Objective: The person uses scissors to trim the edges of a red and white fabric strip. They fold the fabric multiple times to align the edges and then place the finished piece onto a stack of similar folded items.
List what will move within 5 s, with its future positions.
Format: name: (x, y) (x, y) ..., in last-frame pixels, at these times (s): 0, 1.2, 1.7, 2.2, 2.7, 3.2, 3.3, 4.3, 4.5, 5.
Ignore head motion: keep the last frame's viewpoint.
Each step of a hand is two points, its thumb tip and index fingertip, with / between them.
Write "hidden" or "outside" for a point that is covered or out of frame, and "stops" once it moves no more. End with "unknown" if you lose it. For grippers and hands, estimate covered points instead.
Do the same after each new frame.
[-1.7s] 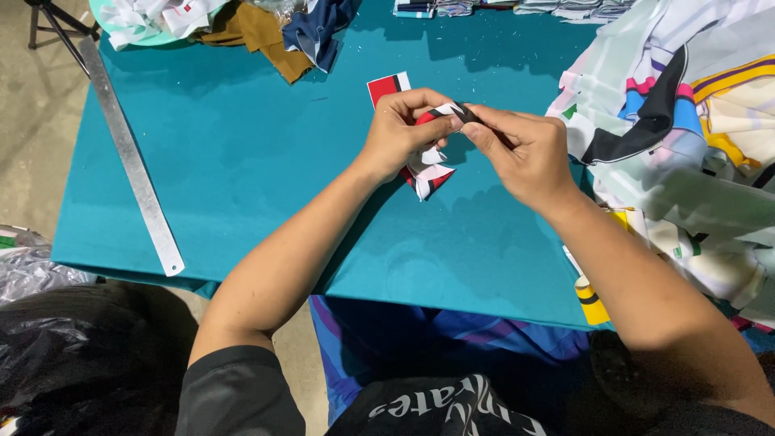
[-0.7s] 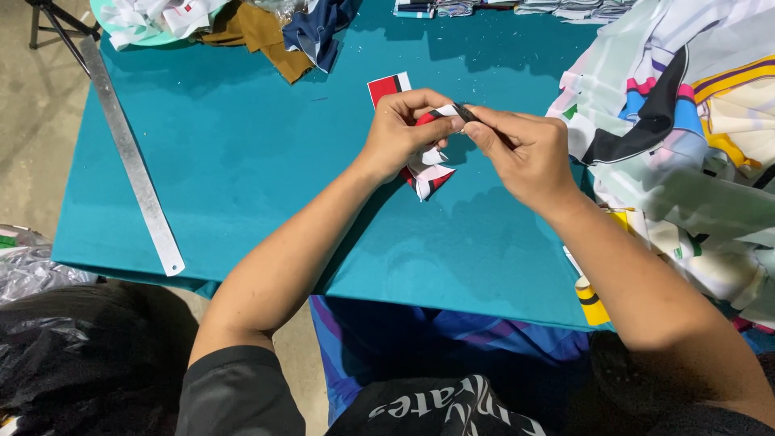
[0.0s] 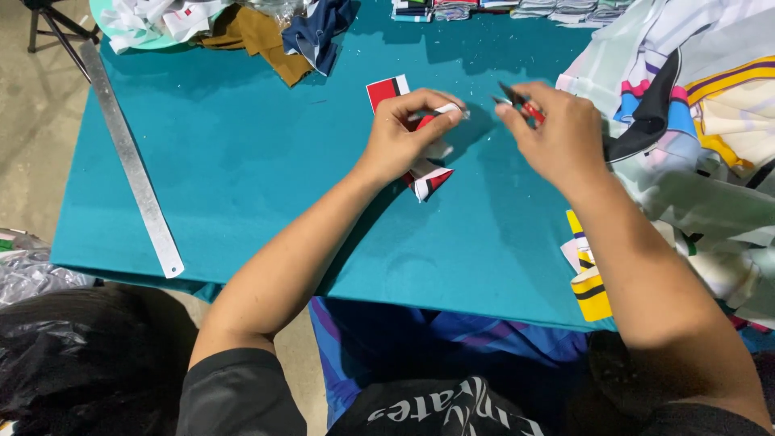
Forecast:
red and white fabric strip: (429, 145) (403, 131) (453, 151) (440, 144) (447, 140) (526, 65) (513, 68) (494, 121) (541, 105) (500, 141)
red and green thread snips: (522, 104) hidden (521, 131) stops
left hand: (458, 115)/(459, 117) (392, 59)/(422, 100) (353, 50)/(364, 97) (324, 48)/(347, 73) (318, 42)/(343, 66) (295, 44)/(314, 65) (304, 44)/(321, 60) (412, 81)/(421, 80) (470, 129)/(473, 127) (458, 141)/(469, 123)
right hand: (501, 106)/(513, 93) (464, 150)/(459, 131) (527, 186)/(532, 183) (525, 171)/(511, 154) (559, 64)/(558, 56) (767, 49)/outside (720, 67)/(713, 70) (574, 104)/(581, 50) (497, 109)/(477, 158) (504, 104)/(494, 116)

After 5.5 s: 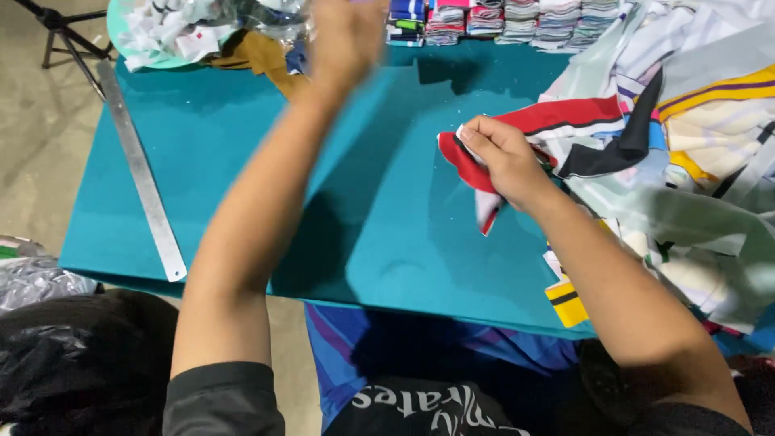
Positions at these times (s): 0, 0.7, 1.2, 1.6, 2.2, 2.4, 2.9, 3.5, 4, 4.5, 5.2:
red and white fabric strip: (515, 125) (488, 179) (451, 152) (442, 176) (485, 146) (499, 106) (461, 118) (437, 133) (460, 168) (450, 170) (467, 193)
right hand: (464, 132)/(468, 153) (573, 118)/(585, 66) (446, 134)/(440, 119) (483, 143)/(466, 113) (494, 114)/(495, 122) (521, 59)/(520, 74) (468, 107)/(458, 67) (440, 137)/(448, 136) (449, 132)/(462, 153) (443, 142)/(447, 157) (445, 151)/(469, 162)

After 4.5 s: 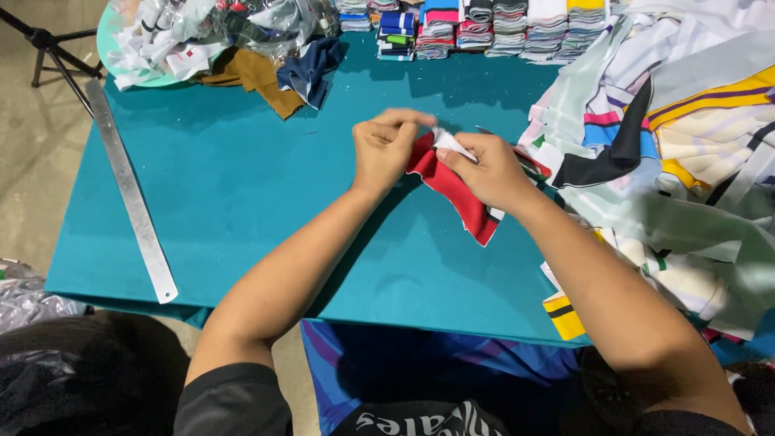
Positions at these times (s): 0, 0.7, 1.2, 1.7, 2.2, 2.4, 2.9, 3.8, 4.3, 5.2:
red and white fabric strip: (453, 182) (471, 205) (457, 192) (456, 194) (430, 192) (450, 191) (451, 178) (434, 160) (436, 167) (441, 173)
left hand: (418, 123)/(412, 151) (483, 173)/(482, 132) (457, 139)/(445, 155) (459, 157)/(448, 168) (394, 172)/(388, 170) (448, 179)/(452, 161) (457, 172)/(459, 162) (447, 161)/(444, 155) (439, 164)/(450, 164) (446, 165)/(454, 171)
right hand: (446, 153)/(449, 168) (448, 162)/(473, 174) (462, 160)/(458, 119) (457, 171)/(458, 165) (448, 172)/(441, 176) (464, 162)/(458, 169) (472, 156)/(465, 144) (488, 139)/(489, 106) (470, 171)/(454, 138) (470, 175)/(475, 172)

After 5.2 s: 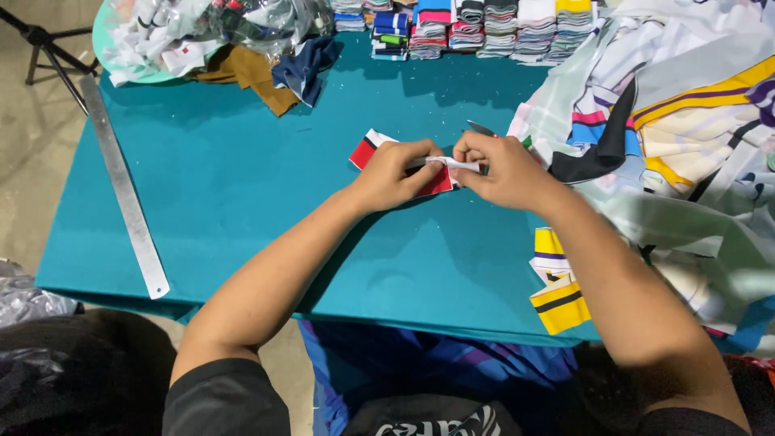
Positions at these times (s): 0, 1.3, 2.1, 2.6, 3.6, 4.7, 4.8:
red and white fabric strip: (430, 170) (428, 173) (435, 169) (435, 170) (441, 171) (482, 118) (483, 118)
left hand: (435, 161)/(443, 167) (434, 173)/(454, 155) (439, 160)/(442, 155) (441, 160)/(439, 156) (446, 171)/(450, 166) (414, 152)/(406, 150) (408, 152)/(399, 154)
right hand: (459, 172)/(463, 168) (455, 170)/(452, 150) (466, 152)/(460, 152) (451, 157)/(445, 160) (482, 166)/(482, 170) (559, 88)/(545, 99) (556, 88)/(543, 102)

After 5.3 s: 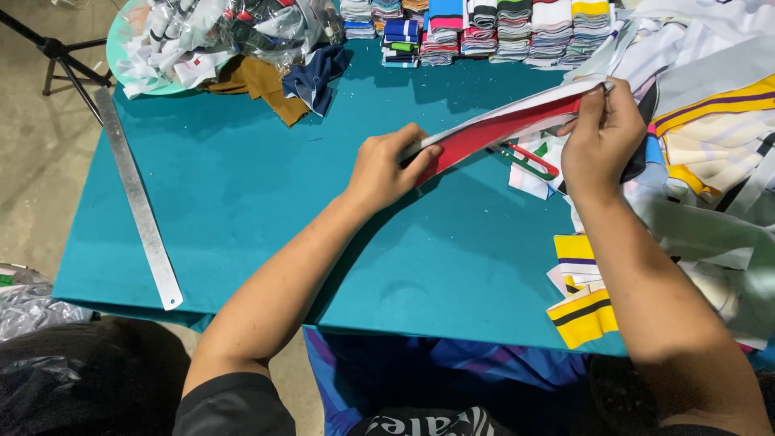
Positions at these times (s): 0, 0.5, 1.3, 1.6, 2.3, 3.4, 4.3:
red and white fabric strip: (506, 125) (508, 122) (506, 122) (508, 119) (482, 117) (442, 146) (445, 158)
left hand: (435, 149)/(424, 150) (426, 145)/(421, 140) (425, 147)/(419, 145) (425, 145)/(422, 138) (400, 118)/(402, 119) (426, 144)/(434, 140) (440, 154)/(452, 136)
right hand: (598, 89)/(580, 93) (597, 89)/(581, 88) (591, 82)/(592, 83) (607, 73)/(603, 74) (562, 92)/(564, 87) (502, 109)/(511, 68) (462, 158)/(457, 154)

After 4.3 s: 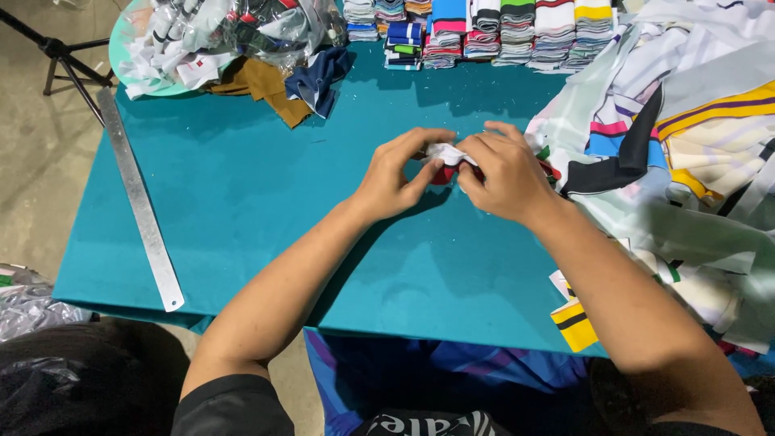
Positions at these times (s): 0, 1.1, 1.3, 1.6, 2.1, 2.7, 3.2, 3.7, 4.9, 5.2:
red and white fabric strip: (448, 161) (455, 151) (454, 150) (461, 150) (462, 152) (463, 155) (458, 168) (440, 157) (452, 167) (452, 161)
left hand: (443, 157)/(455, 139) (426, 146)/(434, 135) (425, 146)/(432, 130) (431, 149)/(438, 146) (433, 155)/(416, 135) (432, 149)/(431, 146) (449, 168)/(449, 165) (429, 140)/(419, 136) (444, 163)/(454, 163) (434, 154)/(441, 153)
right hand: (465, 161)/(460, 157) (492, 155)/(481, 149) (485, 157)/(472, 146) (493, 151)/(476, 139) (499, 145)/(483, 142) (505, 148)/(486, 147) (466, 179)/(455, 169) (464, 172)/(482, 184) (464, 176)/(446, 137) (485, 153)/(471, 157)

